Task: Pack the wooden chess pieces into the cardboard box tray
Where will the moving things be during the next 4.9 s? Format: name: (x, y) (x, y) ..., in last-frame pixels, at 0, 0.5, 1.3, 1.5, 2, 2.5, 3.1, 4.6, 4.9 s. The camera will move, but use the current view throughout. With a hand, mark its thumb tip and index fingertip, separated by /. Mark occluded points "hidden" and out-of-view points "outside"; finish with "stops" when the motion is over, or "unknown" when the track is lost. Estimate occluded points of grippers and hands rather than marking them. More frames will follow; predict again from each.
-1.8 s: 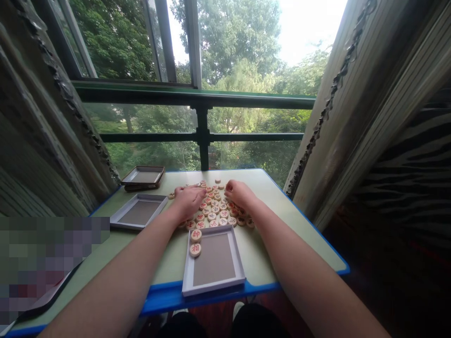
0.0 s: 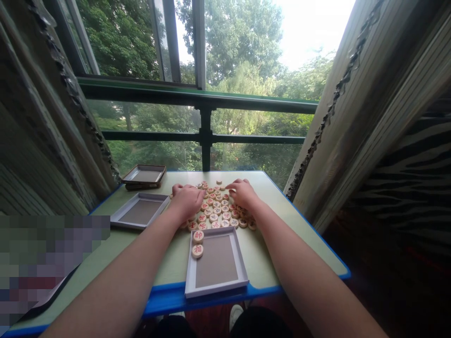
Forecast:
left hand: (205, 190)/(200, 202) (208, 193)/(205, 198) (191, 232)/(190, 235) (190, 232)/(190, 236) (190, 219)/(189, 221) (197, 207)/(207, 206) unknown
right hand: (230, 190)/(227, 190) (222, 193)/(222, 189) (225, 198)/(222, 197) (232, 194)/(229, 193) (228, 196)/(225, 197) (213, 226)/(214, 224) (219, 223)/(213, 223) (217, 223)/(216, 218) (214, 232)/(211, 227)

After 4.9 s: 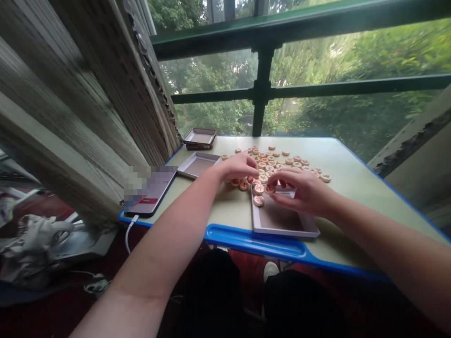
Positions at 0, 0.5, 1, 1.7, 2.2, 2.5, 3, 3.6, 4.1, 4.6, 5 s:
right hand: (272, 194)/(268, 189) (263, 207)/(266, 198) (264, 205)/(261, 199) (270, 194)/(267, 193) (280, 176)/(278, 179) (272, 195)/(267, 190) (272, 194)/(264, 190) (268, 191)/(267, 190) (270, 190)/(268, 189) (274, 199)/(273, 199) (274, 196)/(274, 197)

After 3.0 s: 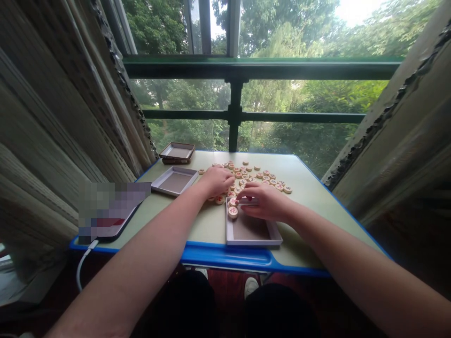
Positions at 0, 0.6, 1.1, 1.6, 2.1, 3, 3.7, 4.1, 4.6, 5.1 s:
round wooden chess piece: hidden hidden hidden hidden hidden hidden (246, 194) (243, 218) (239, 225) (235, 226)
left hand: (233, 178)/(233, 183) (235, 178)/(230, 186) (235, 178)/(229, 185) (234, 178)/(229, 184) (231, 178)/(233, 178) (244, 178)/(245, 170) (235, 167)/(235, 169) (231, 173)/(227, 179) stops
right hand: (243, 207)/(237, 203) (240, 203)/(239, 203) (242, 203)/(240, 201) (245, 211)/(245, 212) (245, 209)/(245, 209) (248, 187)/(246, 178) (247, 196)/(246, 192) (248, 223)/(246, 216) (244, 227)/(243, 223) (240, 229)/(242, 225)

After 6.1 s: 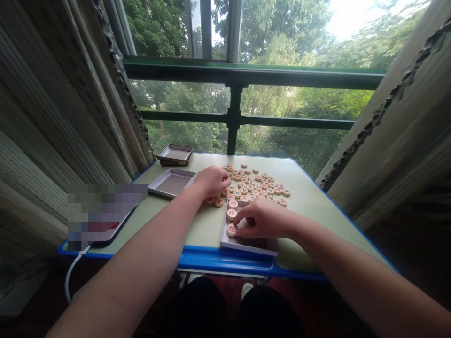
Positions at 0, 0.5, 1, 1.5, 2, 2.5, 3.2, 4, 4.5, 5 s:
left hand: (229, 180)/(224, 186) (229, 180)/(224, 186) (228, 180)/(224, 185) (228, 181)/(224, 186) (229, 179)/(225, 185) (230, 167)/(228, 175) (229, 184)/(228, 189) (229, 191)/(233, 191) (213, 188)/(226, 185) (217, 189)/(228, 188)
right hand: (237, 232)/(235, 228) (235, 229)/(240, 228) (235, 228)/(238, 229) (235, 219)/(234, 215) (237, 213)/(236, 210) (256, 174)/(255, 170) (273, 186)/(269, 186) (271, 191)/(263, 191) (257, 203)/(256, 205) (249, 204)/(249, 207)

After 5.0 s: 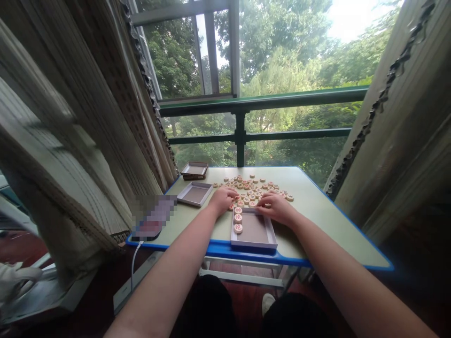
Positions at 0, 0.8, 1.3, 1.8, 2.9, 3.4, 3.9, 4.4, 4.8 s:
left hand: (230, 196)/(239, 195) (223, 211)/(229, 198) (222, 201)/(229, 197) (220, 196)/(230, 191) (241, 197)/(244, 202) (240, 197)/(244, 206) stops
right hand: (256, 207)/(256, 209) (260, 208)/(257, 210) (263, 206)/(257, 207) (262, 207)/(255, 208) (253, 226)/(253, 223) (247, 228)/(246, 222) (248, 226)/(247, 221) (245, 222)/(243, 216) (247, 218)/(244, 213)

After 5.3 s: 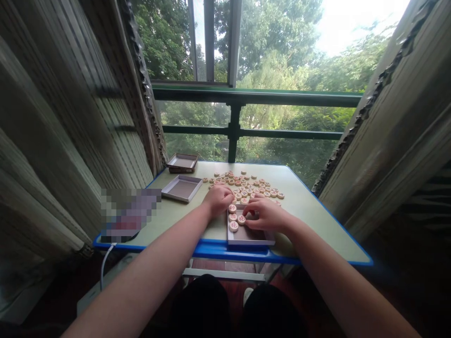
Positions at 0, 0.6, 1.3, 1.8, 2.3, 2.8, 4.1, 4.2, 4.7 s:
left hand: (231, 196)/(233, 205) (232, 196)/(234, 204) (232, 196)/(233, 204) (229, 193)/(232, 202) (224, 195)/(235, 193) (219, 192)/(232, 186) (216, 182)/(226, 183) (216, 184)/(224, 185) (227, 196)/(228, 196)
right hand: (247, 222)/(245, 220) (244, 222)/(244, 220) (237, 217)/(235, 215) (250, 197)/(246, 198) (265, 196)/(259, 196) (279, 186)/(270, 183) (248, 196)/(246, 198) (247, 198)/(245, 200) (246, 204)/(244, 206)

